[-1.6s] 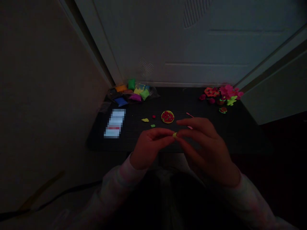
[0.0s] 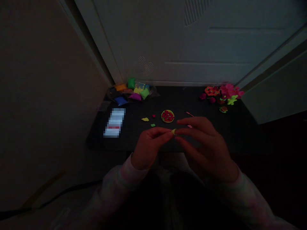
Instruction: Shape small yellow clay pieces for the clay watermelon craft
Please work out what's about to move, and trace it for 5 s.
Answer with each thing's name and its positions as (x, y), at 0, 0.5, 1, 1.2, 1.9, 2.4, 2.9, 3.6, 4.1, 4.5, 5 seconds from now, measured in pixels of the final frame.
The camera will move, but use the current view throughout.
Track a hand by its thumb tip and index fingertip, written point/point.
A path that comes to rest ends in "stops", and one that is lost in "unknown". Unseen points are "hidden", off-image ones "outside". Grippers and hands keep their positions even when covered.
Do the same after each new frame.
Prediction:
right hand: (180, 138)/(175, 134) (180, 137)/(176, 135) (179, 137)/(176, 134) (179, 136)/(175, 133) (179, 137)/(177, 135) (181, 141)/(180, 133) (175, 143)/(174, 137) (173, 137)/(175, 134) (171, 136)/(171, 132) (176, 136)/(170, 130) (176, 137)/(172, 133)

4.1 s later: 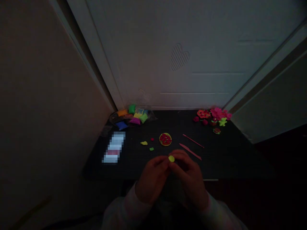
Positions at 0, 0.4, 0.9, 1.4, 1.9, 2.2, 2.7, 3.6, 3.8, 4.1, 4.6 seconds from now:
small yellow clay piece: (171, 158) (170, 158) (169, 160) (167, 160) (170, 164) (169, 166) (167, 165) (166, 165) stops
left hand: (171, 159)/(171, 159) (172, 166)/(167, 154) (170, 162)/(168, 157) (171, 162)/(168, 157) (172, 171)/(167, 154) (172, 172)/(168, 156) (169, 169)/(166, 151) (169, 167)/(166, 151) (170, 169)/(167, 152) (169, 167)/(167, 152) (168, 165)/(167, 153)
right hand: (168, 164)/(168, 161) (173, 164)/(167, 158) (173, 166)/(169, 162) (172, 166)/(169, 165) (174, 168)/(170, 163) (173, 170)/(170, 167) (171, 171)/(168, 165) (169, 171)/(168, 169) stops

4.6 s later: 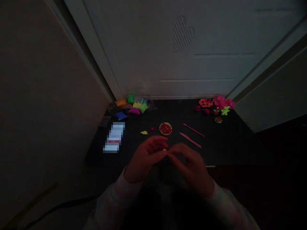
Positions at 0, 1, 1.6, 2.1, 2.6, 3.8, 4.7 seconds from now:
small yellow clay piece: (165, 150) (165, 148) (168, 150) (169, 150) (177, 124) (164, 80) (165, 78)
left hand: (168, 152)/(167, 140) (167, 152)/(167, 146) (167, 153)/(167, 151) (169, 155)/(169, 153) (177, 127)/(177, 128) (166, 82)/(166, 73) (162, 83)/(165, 75)
right hand: (169, 156)/(167, 156) (170, 152)/(169, 151) (171, 154)/(168, 153) (176, 158)/(169, 151) (181, 130)/(177, 126) (166, 86)/(163, 80) (167, 83)/(164, 80)

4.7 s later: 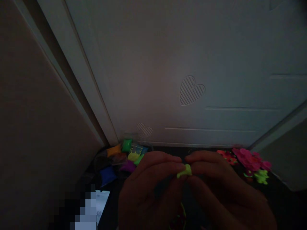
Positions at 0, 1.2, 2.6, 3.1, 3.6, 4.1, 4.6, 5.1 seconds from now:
left hand: (179, 177)/(189, 175) (176, 174)/(184, 171) (174, 178)/(179, 168) (171, 176)/(177, 166) (175, 173)/(179, 170) (175, 174)/(176, 170) (174, 171)/(176, 169) (178, 173)/(185, 171)

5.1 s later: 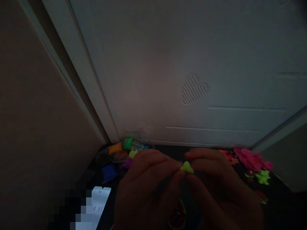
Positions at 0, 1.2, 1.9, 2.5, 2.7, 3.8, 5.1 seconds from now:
small yellow clay piece: (187, 167) (187, 165) (187, 159) hidden hidden hidden hidden
left hand: (179, 171)/(186, 169) (179, 171)/(186, 169) (181, 164)/(188, 161) unknown
right hand: (188, 175)/(186, 172) (188, 170)/(187, 171) (190, 163)/(190, 164) unknown

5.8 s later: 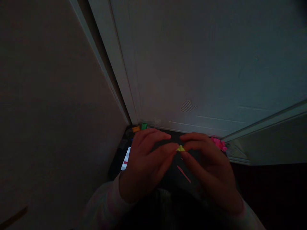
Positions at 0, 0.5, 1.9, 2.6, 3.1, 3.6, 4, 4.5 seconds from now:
left hand: (170, 151)/(177, 146) (174, 152)/(176, 151) (171, 153)/(177, 150) (169, 151)/(175, 147) (170, 152)/(174, 148) (170, 150)/(169, 150) (172, 151)/(173, 149) (172, 154)/(176, 153)
right hand: (183, 154)/(182, 152) (182, 155)/(180, 153) (179, 155)/(178, 154) (176, 151)/(176, 149) (178, 151)/(177, 149) (179, 149)/(178, 149) (180, 151)/(180, 149) (181, 155)/(180, 153)

